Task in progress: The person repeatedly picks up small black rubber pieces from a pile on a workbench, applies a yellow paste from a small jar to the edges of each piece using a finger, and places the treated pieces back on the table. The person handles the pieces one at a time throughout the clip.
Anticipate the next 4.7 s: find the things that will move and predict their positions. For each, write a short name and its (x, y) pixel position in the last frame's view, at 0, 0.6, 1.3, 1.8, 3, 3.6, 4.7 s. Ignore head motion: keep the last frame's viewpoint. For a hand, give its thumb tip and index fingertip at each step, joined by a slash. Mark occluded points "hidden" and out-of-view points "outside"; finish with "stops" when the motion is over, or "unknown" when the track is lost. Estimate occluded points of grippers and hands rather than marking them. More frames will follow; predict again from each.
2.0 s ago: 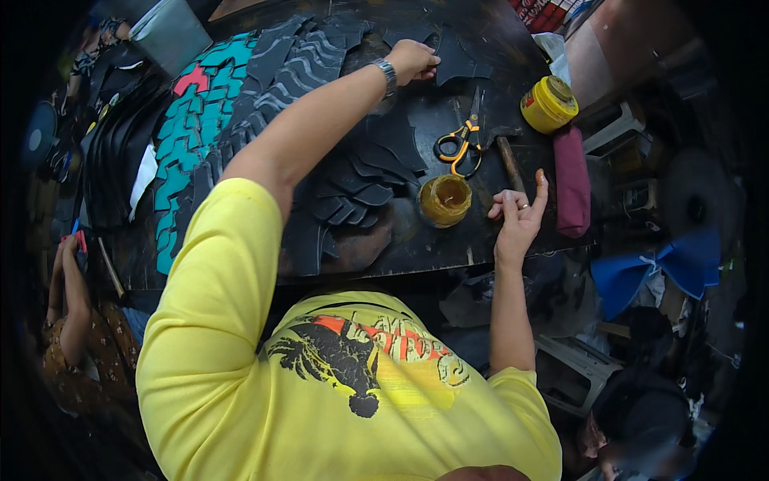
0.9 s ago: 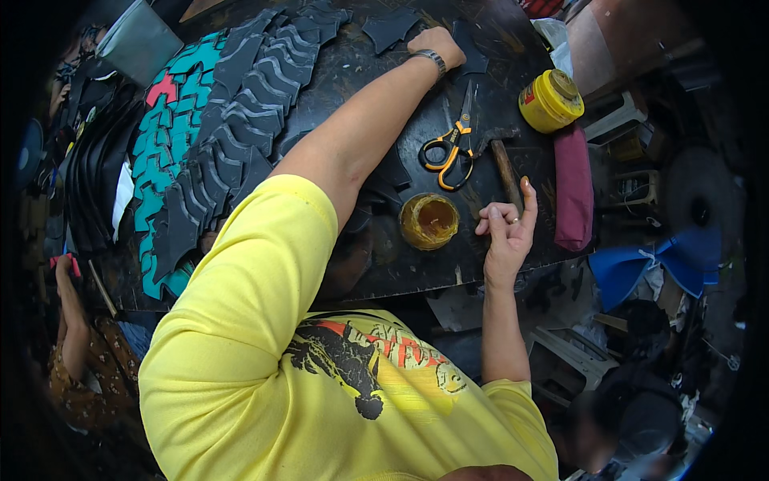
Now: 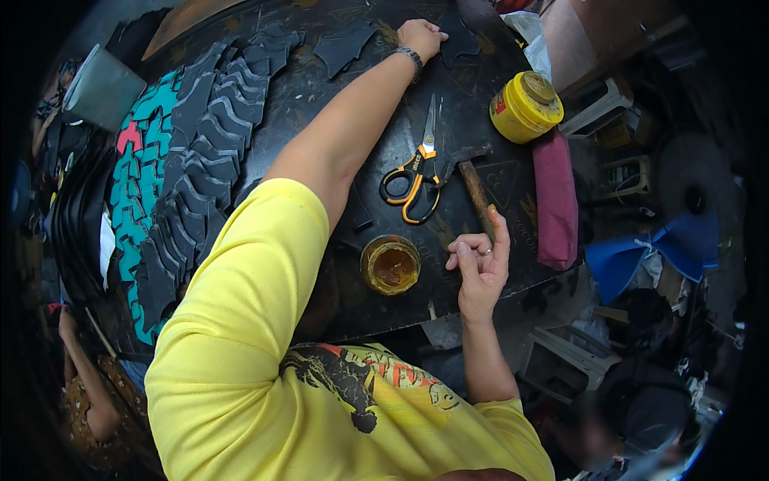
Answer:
orange and black scissors: (422, 162) (422, 162) (422, 162) (422, 162) (425, 156) (433, 155) (457, 223)
black rubber piece: hidden hidden (337, 180) (337, 180) (337, 180) (337, 180) (358, 175)
left hand: (443, 36)/(435, 32) (444, 42)/(440, 42) (332, 112)/(342, 80) (232, 316)/(213, 308) (243, 292)/(240, 284) (234, 297)/(227, 290) (344, 178)/(375, 149)
right hand: (462, 245)/(490, 210) (460, 245)/(486, 210) (457, 224)/(485, 188) (453, 199)/(478, 161) (412, 171)/(445, 122) (453, 169)/(455, 114) (475, 246)/(454, 226)

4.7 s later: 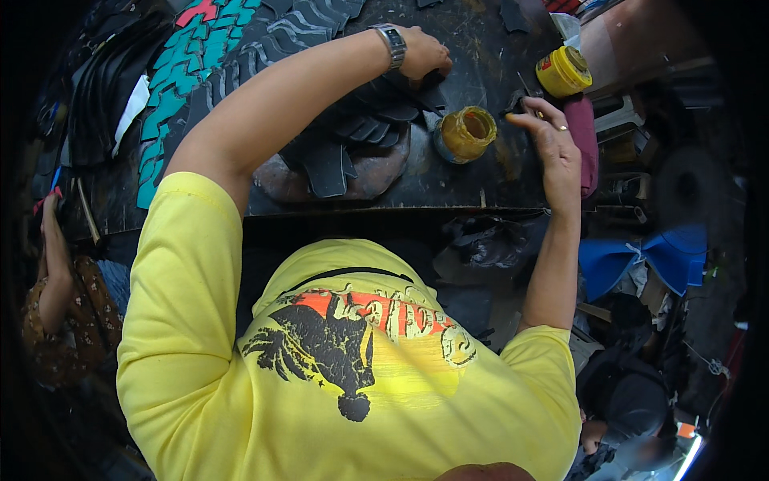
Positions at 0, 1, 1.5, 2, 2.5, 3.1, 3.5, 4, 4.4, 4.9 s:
orange and black scissors: (532, 101) (544, 127) stops
black rubber piece: (425, 84) (436, 30) (417, 178) (418, 188) (423, 186) (415, 180) (412, 146) (452, 138) (456, 17) (494, 25)
left hand: (411, 85)/(441, 71) (438, 23)/(431, 13) (431, 160)/(439, 148) (431, 164)/(445, 139) (433, 158)/(446, 137) (423, 148)/(438, 133) (411, 116)/(421, 102) (429, 161)/(436, 143) (424, 29)/(420, 19) (482, 25)/(478, 17)
right hand: (539, 128)/(518, 119) (503, 167)/(497, 147) (497, 154)/(486, 124) (484, 159)/(472, 135) (482, 165)/(478, 134) (463, 190)/(451, 169) (475, 207)/(498, 176) (466, 174)/(515, 122) (521, 163)/(566, 143) (501, 168)/(538, 149)

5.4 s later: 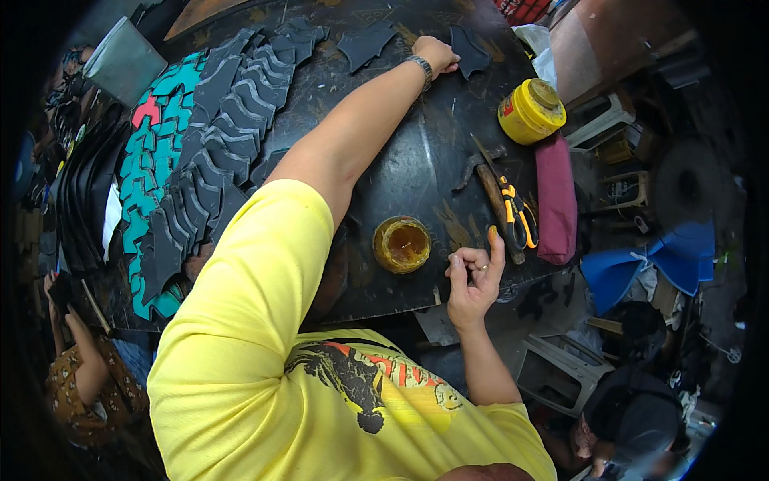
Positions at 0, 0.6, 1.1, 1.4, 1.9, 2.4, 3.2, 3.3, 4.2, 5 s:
black rubber piece: hidden (335, 173) (346, 161) (352, 147) (336, 289) (351, 301) (338, 270) (340, 274) (329, 288) (311, 282)
left hand: (460, 58)/(453, 51) (382, 131)/(385, 104) (351, 179)/(325, 138) (342, 155)/(328, 133) (322, 274)/(332, 229) (312, 275)/(348, 250) (345, 282)/(364, 273) (347, 283)/(366, 272) (338, 288)/(362, 287) (331, 277)/(350, 280)
right hand: (454, 259)/(494, 230) (467, 248)/(495, 218) (425, 259)/(432, 230) (388, 241)/(416, 218) (456, 276)/(446, 253) (403, 314)/(457, 238) (469, 256)/(467, 225) (480, 249)/(490, 208) (395, 295)/(386, 264) (413, 302)/(398, 296)

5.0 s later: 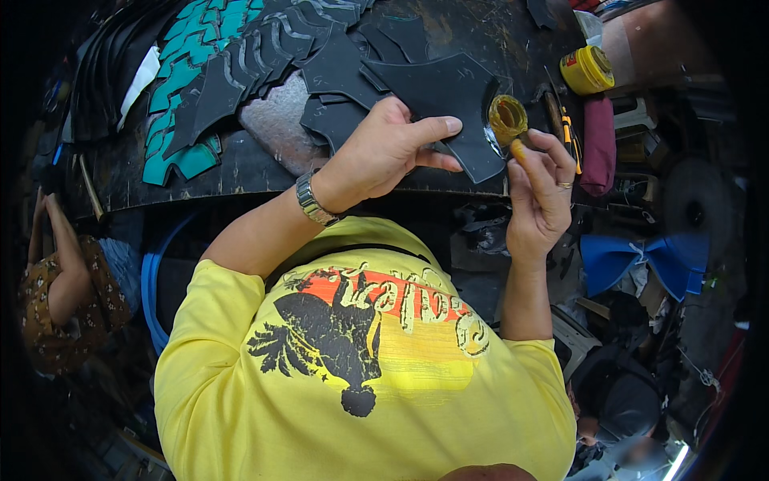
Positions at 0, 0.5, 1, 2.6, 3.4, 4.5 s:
black rubber piece: (451, 102) (445, 96) (438, 90) outside outside outside
black rubber piece: (404, 36) (404, 36) (404, 36) (404, 36) (404, 36) (444, 11)
left hand: (457, 113)/(467, 125) (454, 109)/(456, 131) (449, 107)/(456, 121) outside (431, 23)/(419, 8) (421, 21)/(403, 9)
right hand: (509, 169)/(512, 148) (497, 178)/(493, 158) (477, 196)/(545, 166) (528, 152)/(557, 137) (540, 154)/(561, 138) (524, 136)/(528, 119)

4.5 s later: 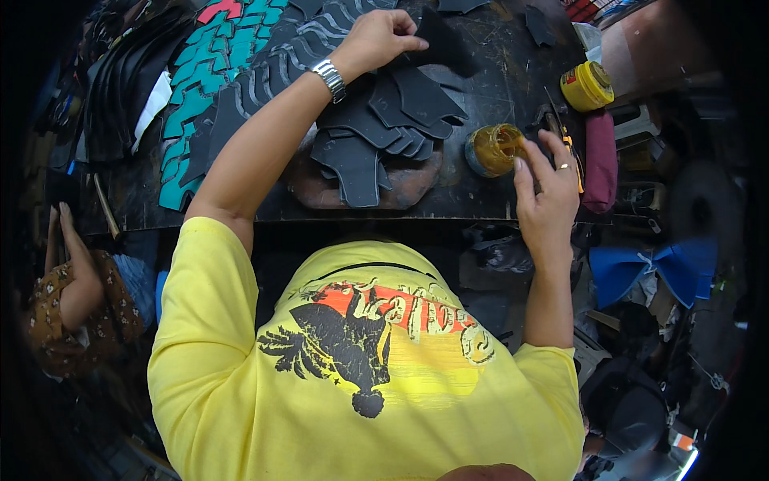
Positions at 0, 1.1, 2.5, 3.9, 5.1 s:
black rubber piece: (442, 43) (429, 211) (422, 215) (411, 163) (536, 32)
left hand: (422, 48)/(405, 37) (446, 203)/(445, 174) (443, 176)/(450, 174) (415, 114)/(429, 110) (522, 18)/(517, 14)
right hand: (524, 162)/(527, 144) (486, 178)/(515, 121) (496, 182)/(489, 164) (496, 211)/(516, 184) (541, 179)/(566, 163)

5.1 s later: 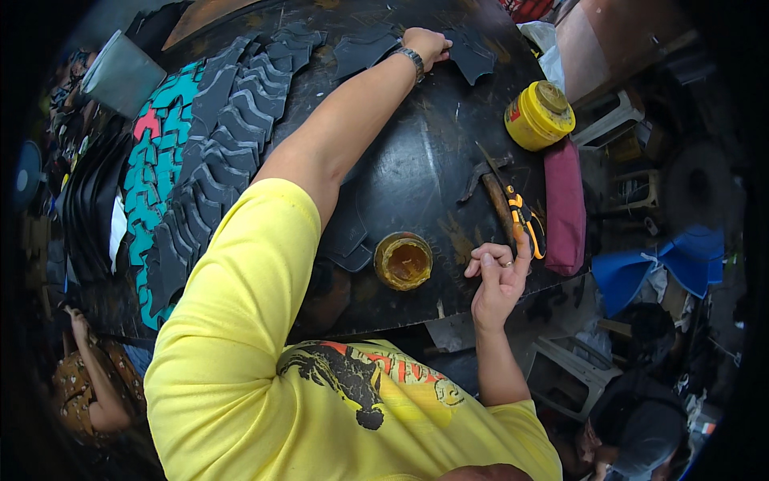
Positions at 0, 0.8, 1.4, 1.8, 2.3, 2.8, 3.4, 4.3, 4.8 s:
black rubber piece: hidden (351, 201) (346, 181) (336, 290) (351, 300) (329, 276) (320, 292) (312, 290) (298, 281)
left hand: (454, 41)/(447, 38) (335, 207)/(325, 168) (326, 193)/(316, 168) (336, 291)/(352, 250) (348, 319)/(355, 296) (339, 335)/(353, 308) (312, 310)/(324, 292) (304, 303)/(311, 299) (308, 298)/(322, 297)
right hand: (485, 256)/(519, 225) (487, 240)/(500, 212) (460, 257)/(433, 247) (414, 314)/(497, 244) (371, 322)/(443, 242) (375, 324)/(440, 250) (379, 306)/(369, 280) (370, 341)/(349, 350) (398, 322)/(365, 326)

